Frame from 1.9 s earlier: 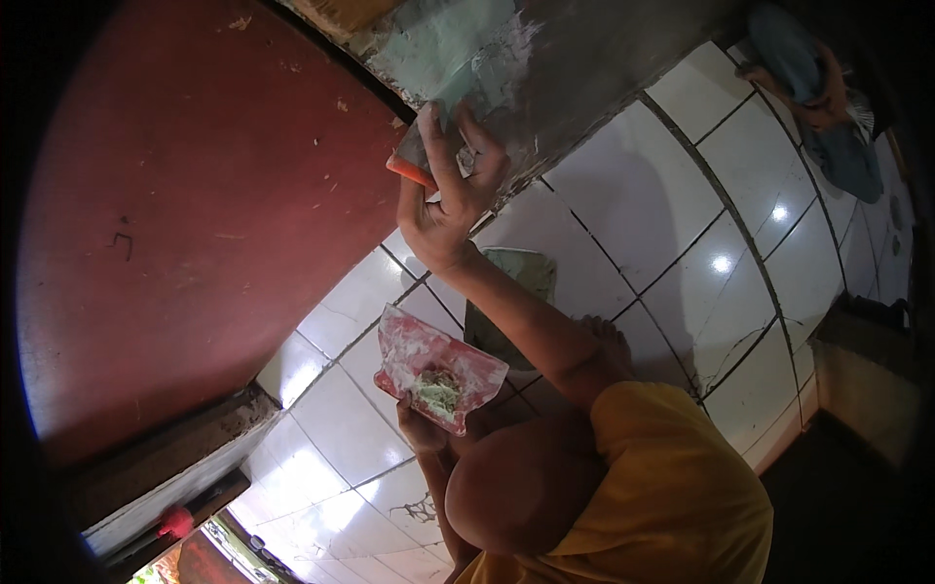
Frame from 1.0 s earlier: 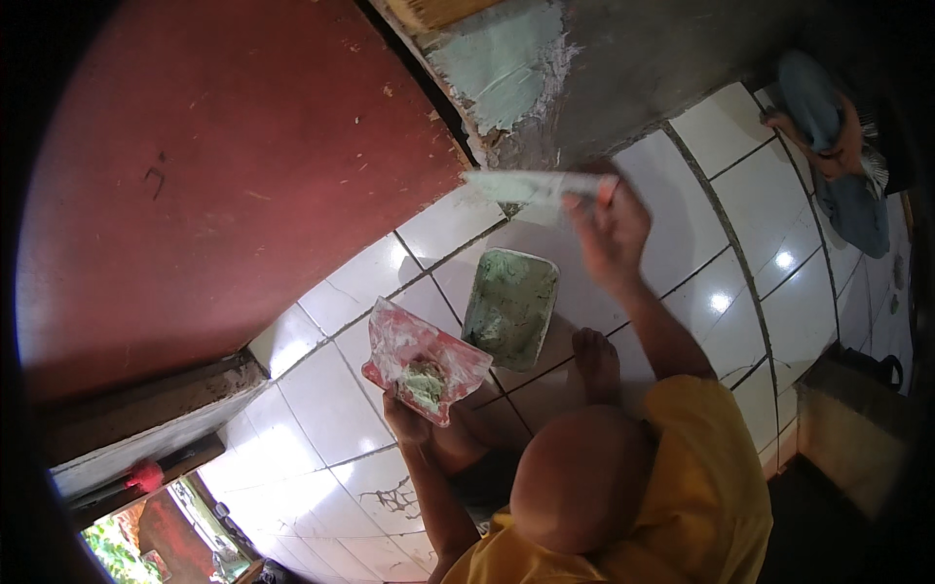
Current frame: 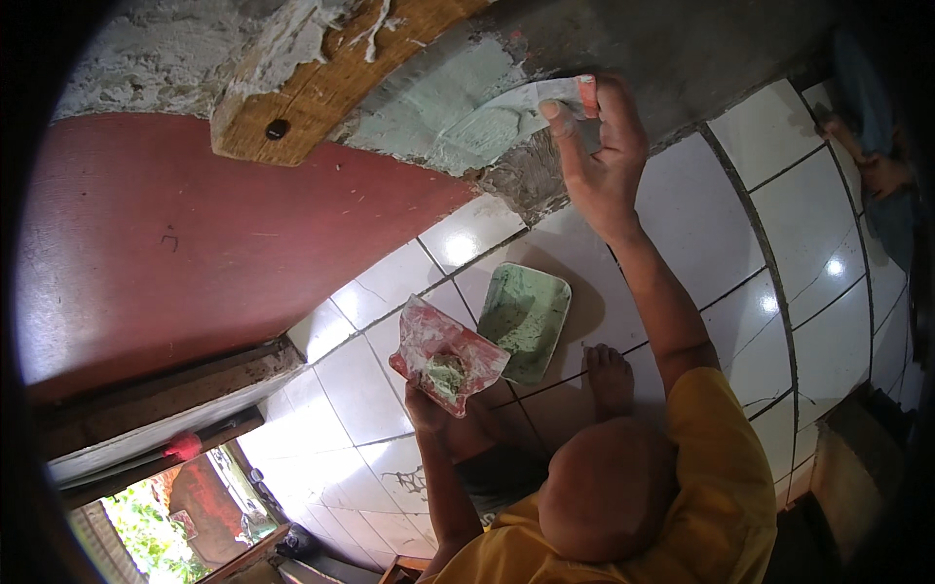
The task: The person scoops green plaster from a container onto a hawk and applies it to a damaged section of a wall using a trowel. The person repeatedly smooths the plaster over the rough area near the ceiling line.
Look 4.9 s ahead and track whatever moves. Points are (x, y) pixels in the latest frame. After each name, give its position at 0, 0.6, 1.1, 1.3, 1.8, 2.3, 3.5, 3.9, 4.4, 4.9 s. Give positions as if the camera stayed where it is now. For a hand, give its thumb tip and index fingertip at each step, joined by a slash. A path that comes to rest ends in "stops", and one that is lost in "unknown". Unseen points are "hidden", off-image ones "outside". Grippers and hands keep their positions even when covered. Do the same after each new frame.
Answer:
metal scraper with orange grip: (519, 112) (549, 89) (668, 124) (580, 120) (446, 164) (430, 166) (503, 117) (574, 76) (514, 315) (493, 321)
red plastic plaster hawk: (446, 358) (445, 360) (447, 361) (448, 363) (448, 365) (448, 365) (448, 362) (449, 359) (475, 348) (471, 363)
left hand: (414, 376)/(433, 359) (414, 381)/(437, 361) (413, 379)/(436, 361) (416, 381)/(435, 361) (415, 382)/(435, 364) (416, 381)/(437, 363) (415, 379)/(439, 361) (415, 378)/(439, 359) (427, 355)/(445, 332) (429, 378)/(442, 351)
right hand: (547, 106)/(568, 89) (569, 91)/(588, 79) (669, 160)/(699, 165) (565, 160)/(587, 164) (417, 187)/(445, 177) (400, 191)/(424, 182) (534, 128)/(546, 91) (586, 85)/(605, 54) (518, 286)/(507, 256) (501, 300)/(494, 291)

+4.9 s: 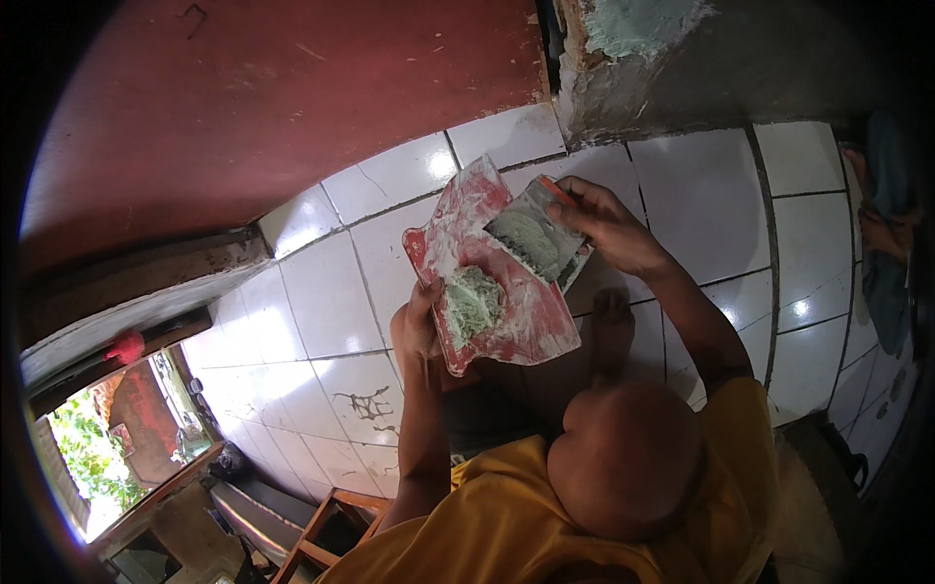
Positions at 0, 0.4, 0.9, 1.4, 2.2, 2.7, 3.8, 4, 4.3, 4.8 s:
metal scraper with orange grip: (535, 229) (551, 222) (508, 222) (514, 178) (444, 215) (451, 282) (485, 206) (480, 196) (441, 195) (429, 193)
red plastic plaster hawk: (482, 277) (446, 284) (451, 307) (450, 275) (438, 293) (374, 273) (380, 275) (415, 281) (433, 278) (421, 306)
left hand: (432, 285)/(448, 259) (387, 296)/(414, 272) (399, 311)/(415, 290) (397, 303)/(424, 279) (388, 318)/(400, 298) (348, 316)/(363, 295) (358, 304)/(358, 298) (385, 310)/(391, 301) (380, 316)/(404, 291) (393, 323)/(410, 299)
right hand: (553, 208)/(542, 198) (570, 203)/(553, 187) (517, 201)/(503, 183) (539, 198)/(550, 173) (492, 235)/(468, 220) (493, 286)/(467, 275) (513, 243)/(501, 235) (506, 223)/(487, 197) (477, 225)/(453, 193) (475, 239)/(447, 198)

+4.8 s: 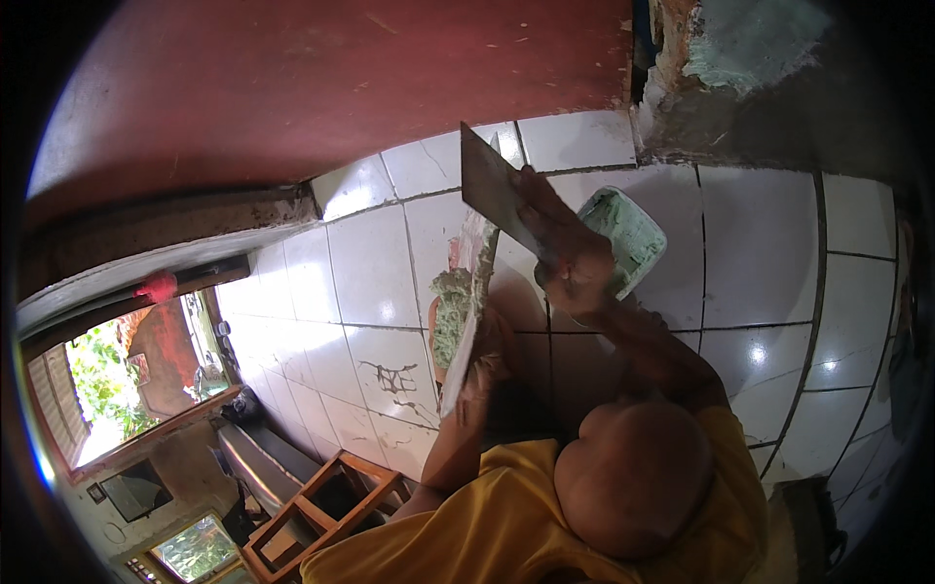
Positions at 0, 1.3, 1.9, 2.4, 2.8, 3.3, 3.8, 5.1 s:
metal scraper with orange grip: (500, 194) (569, 178) (536, 203) (624, 229) (626, 242) (582, 291) (626, 269) (703, 78)
red plastic plaster hawk: (469, 299) (480, 298) (495, 289) (497, 330) (508, 323) (503, 300) (474, 278) (456, 275)
left hand: (438, 312)/(459, 290) (410, 308)/(444, 288) (441, 307)/(462, 289) (448, 305)/(466, 281) (477, 281)/(494, 263) (478, 256)/(499, 248) (425, 272)/(446, 256) (424, 295)/(444, 277)
right hand: (541, 250)/(517, 202) (598, 217)/(589, 212) (538, 262)/(537, 230) (657, 200)/(650, 172) (633, 216)/(618, 190) (587, 264)/(571, 235) (664, 250)/(646, 195) (649, 85)/(716, 69)

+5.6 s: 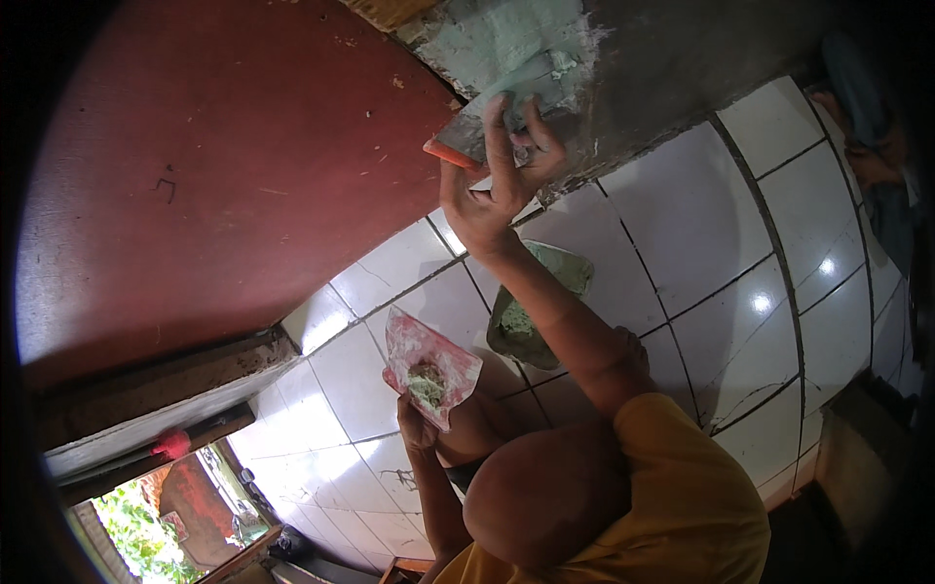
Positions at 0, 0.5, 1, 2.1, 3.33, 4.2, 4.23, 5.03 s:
metal scraper with orange grip: (489, 114) (482, 142) (532, 257) (578, 105) (456, 111) (616, 146) (606, 138) (518, 63)
right hand: (452, 147)/(497, 98) (448, 180)/(484, 128) (511, 247)/(513, 234) (546, 147)/(590, 102) (396, 142)/(467, 80) (588, 274)/(592, 220) (572, 258)/(576, 212) (494, 165)/(480, 141)

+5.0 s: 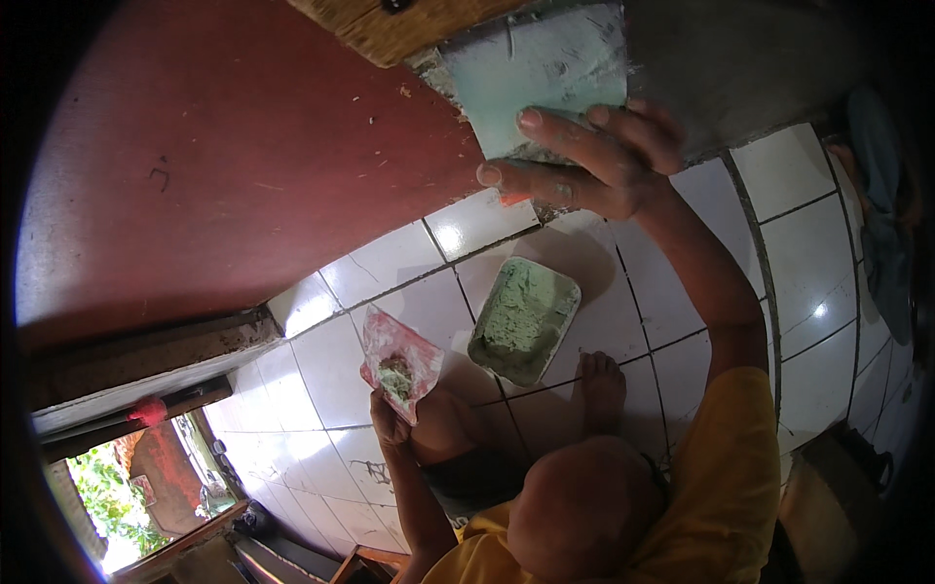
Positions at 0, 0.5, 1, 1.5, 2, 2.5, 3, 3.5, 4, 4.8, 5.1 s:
metal scraper with orange grip: (535, 91) (530, 111) (542, 130) (575, 237) (666, 192) (566, 186) (549, 107) (605, 146) (580, 92) (508, 309) (475, 320)
red plastic plaster hawk: (400, 362) (401, 364) (403, 362) (405, 361) (398, 363) (402, 360) (405, 357) (404, 359) (405, 358) (451, 350) (459, 366)
left hand: (378, 386)/(390, 366) (379, 389)/(389, 369) (378, 390)/(391, 368) (379, 386)/(393, 365) (378, 387)/(391, 366) (379, 386)/(390, 365) (379, 385)/(392, 364) (379, 384)/(392, 363) (380, 383)/(392, 362) (406, 371)/(417, 343) (409, 381)/(420, 345)
right hand: (495, 193)/(482, 175) (504, 182)/(487, 171) (519, 182)/(503, 183) (580, 276)/(571, 268) (626, 280)/(646, 245) (626, 168)/(597, 163) (624, 94)/(595, 73) (682, 116)/(669, 99) (651, 74)/(622, 53) (539, 277)/(527, 239) (482, 288)/(473, 275)

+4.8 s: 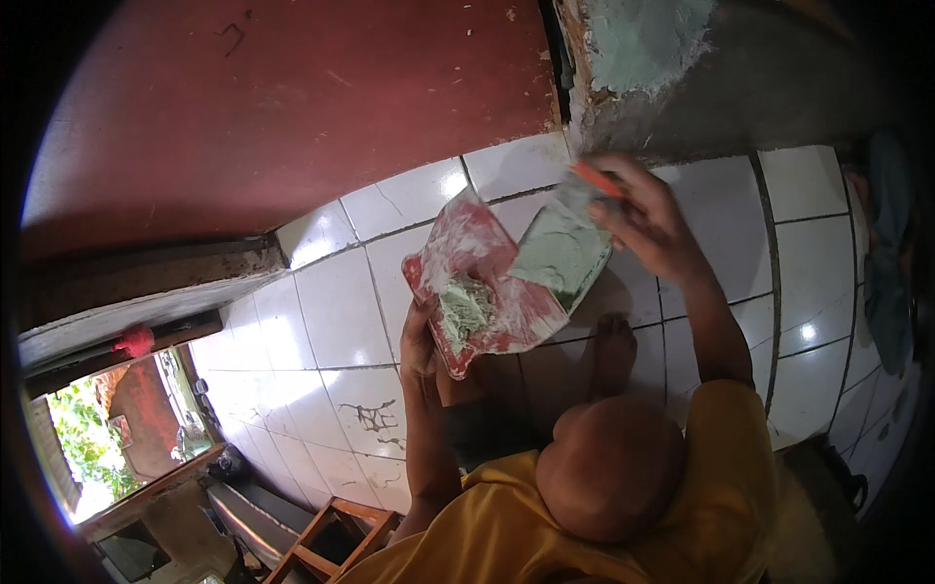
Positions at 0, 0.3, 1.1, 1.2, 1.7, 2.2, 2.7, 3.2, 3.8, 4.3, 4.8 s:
metal scraper with orange grip: (567, 234) (526, 245) (560, 227) (523, 221) (501, 207) (520, 221) (534, 189) (492, 245) (724, 113) (638, 74) (598, 57)
red plastic plaster hawk: (478, 286) (488, 301) (472, 273) (469, 271) (471, 266) (450, 264) (418, 267) (397, 257) (448, 272) (442, 274) (440, 276)
left hand: (430, 301)/(442, 276) (436, 309)/(448, 276) (420, 304)/(443, 290) (420, 303)/(443, 289) (422, 308)/(440, 288) (412, 309)/(421, 290) (395, 311)/(409, 300) (388, 299)/(399, 277) (430, 299)/(442, 280) (418, 298)/(433, 286) (420, 303)/(435, 289)
right hand: (602, 206)/(593, 172) (542, 212)/(528, 202) (598, 238)/(595, 202) (575, 243)/(562, 224) (545, 234)/(541, 210) (538, 237)/(529, 218) (567, 217)/(552, 202) (530, 255)/(514, 236) (694, 142)/(724, 120) (614, 79)/(667, 58) (567, 70)/(621, 37)

